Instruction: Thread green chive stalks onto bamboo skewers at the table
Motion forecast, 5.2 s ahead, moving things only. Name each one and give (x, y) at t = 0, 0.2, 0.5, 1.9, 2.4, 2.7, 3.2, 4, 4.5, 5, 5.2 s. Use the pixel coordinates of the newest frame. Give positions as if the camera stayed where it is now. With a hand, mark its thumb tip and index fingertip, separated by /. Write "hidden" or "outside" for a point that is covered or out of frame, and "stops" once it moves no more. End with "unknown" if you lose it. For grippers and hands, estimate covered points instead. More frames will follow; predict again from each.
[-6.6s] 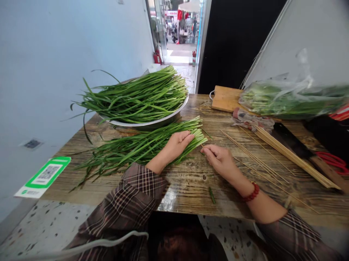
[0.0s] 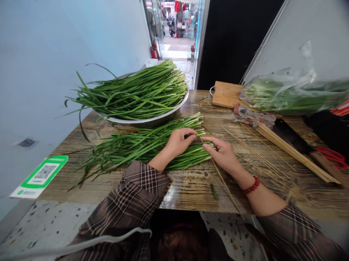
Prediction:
left hand: (195, 136)/(198, 136) (195, 136)/(198, 136) (196, 138)/(199, 137) (199, 142)/(202, 143) (188, 135)/(189, 132) (187, 136)/(189, 136) (191, 138)/(195, 137) (189, 135)/(191, 137) (194, 138)/(198, 136) (193, 134)/(196, 132) (194, 133)/(196, 134)
right hand: (204, 146)/(199, 139) (204, 146)/(199, 139) (204, 146)/(199, 140) (204, 145)/(206, 141) (204, 146)/(205, 142) (204, 146)/(206, 142) (204, 145)/(202, 141) stops

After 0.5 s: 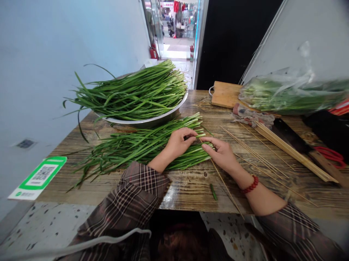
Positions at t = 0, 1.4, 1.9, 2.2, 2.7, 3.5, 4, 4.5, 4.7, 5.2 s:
left hand: (195, 138)/(198, 137) (198, 142)/(201, 144) (187, 136)/(188, 133) (186, 136)/(188, 136) (191, 138)/(194, 137) (188, 135)/(190, 137) (194, 138)/(197, 136) (193, 134)/(196, 133) (193, 133)/(195, 134) (195, 135)/(195, 135)
right hand: (203, 146)/(199, 140) (203, 145)/(206, 141) (203, 146)/(205, 142) (203, 146)/(205, 142) (203, 145)/(201, 141) stops

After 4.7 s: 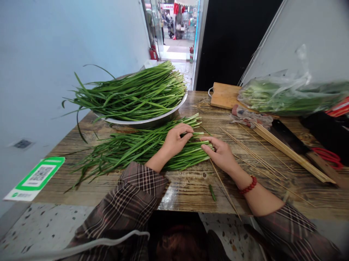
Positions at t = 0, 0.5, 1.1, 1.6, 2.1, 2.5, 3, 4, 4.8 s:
left hand: (192, 134)/(194, 135) (194, 136)/(194, 136) (195, 138)/(196, 139) (195, 139)/(196, 142) (198, 143)/(199, 146) (191, 141)/(193, 140) (189, 137)/(191, 138) (194, 136)/(195, 139) (195, 138)/(197, 140)
right hand: (202, 146)/(200, 141) (202, 147)/(199, 142) (202, 147)/(199, 142) (202, 146)/(204, 136) (202, 147)/(204, 140) (201, 149)/(202, 143) (201, 147)/(201, 138) (203, 147)/(200, 139) (202, 146)/(207, 132)

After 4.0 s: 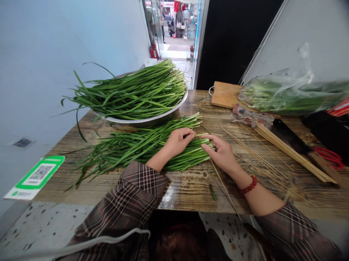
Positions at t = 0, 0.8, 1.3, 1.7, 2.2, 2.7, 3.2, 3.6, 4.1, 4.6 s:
thin bamboo skewer: (219, 177) (220, 177) (220, 177) (222, 177) (203, 143) (205, 144) (204, 146) (219, 166) (219, 174) (239, 171)
row of green chive stalks: (183, 157) (183, 157) (183, 157) (184, 157) (181, 150) (183, 150) (184, 152) (183, 154) (180, 158) (188, 159)
left hand: (195, 135)/(196, 138) (195, 137)/(198, 140) (197, 139)/(199, 142) (201, 139)/(196, 146) (192, 128)/(187, 136) (194, 129)/(185, 139) (196, 131)/(187, 140) (197, 136)/(195, 141) (198, 140)/(196, 145) (181, 127)/(179, 136)
right hand: (203, 146)/(200, 139) (203, 145)/(207, 131) (203, 146)/(203, 138) (207, 141)/(204, 133) (207, 145)/(203, 146) (208, 145)/(208, 152) (206, 144)/(208, 154) (214, 137)/(209, 136) (199, 135)/(199, 141) (218, 134)/(216, 138)

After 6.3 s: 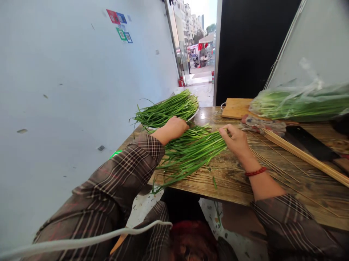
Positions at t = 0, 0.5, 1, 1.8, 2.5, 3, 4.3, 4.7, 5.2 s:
thin bamboo skewer: (237, 159) (234, 162) (222, 168) (222, 169) (220, 169) (224, 160) (222, 159) stops
row of green chive stalks: (194, 153) (192, 148) (190, 152) (192, 155) (186, 158) (193, 152) (195, 155) stops
single green chive stalk: hidden hidden hidden hidden hidden (197, 130) (204, 134) stops
left hand: (185, 129)/(185, 131) (189, 116)/(191, 118) (201, 132)/(198, 135) (196, 141)/(194, 144) (188, 139)/(187, 132) (202, 131)/(202, 132) (204, 136)/(206, 136) (203, 136)/(205, 138) (204, 138)/(206, 140)
right hand: (220, 130)/(220, 133) (222, 129)/(219, 131) (215, 133)/(211, 135) (209, 137)/(208, 141) (206, 140)/(205, 143) (211, 135)/(208, 136) (210, 137)/(205, 137) (211, 138)/(209, 132) (210, 139)/(208, 131)

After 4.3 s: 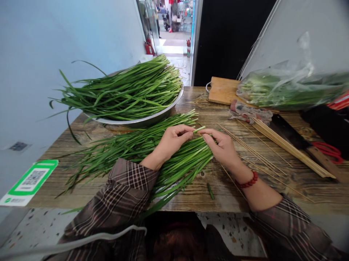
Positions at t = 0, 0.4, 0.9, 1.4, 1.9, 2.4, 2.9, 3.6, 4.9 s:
single green chive stalk: hidden hidden hidden hidden hidden hidden hidden (186, 124) (192, 131)
left hand: (195, 134)/(197, 133) (194, 135)/(196, 136) (195, 137)/(197, 139) (192, 138)/(196, 138) (183, 129)/(187, 128) (184, 133)/(184, 131) (186, 130)/(186, 127) (184, 123)/(187, 124) (194, 133)/(193, 134)
right hand: (204, 136)/(197, 135) (204, 137)/(200, 127) (203, 138)/(200, 126) (201, 137)/(200, 138) (200, 136)/(199, 137) (200, 136)/(198, 136) (201, 136)/(199, 137) (201, 136)/(197, 136) (201, 137)/(196, 136)

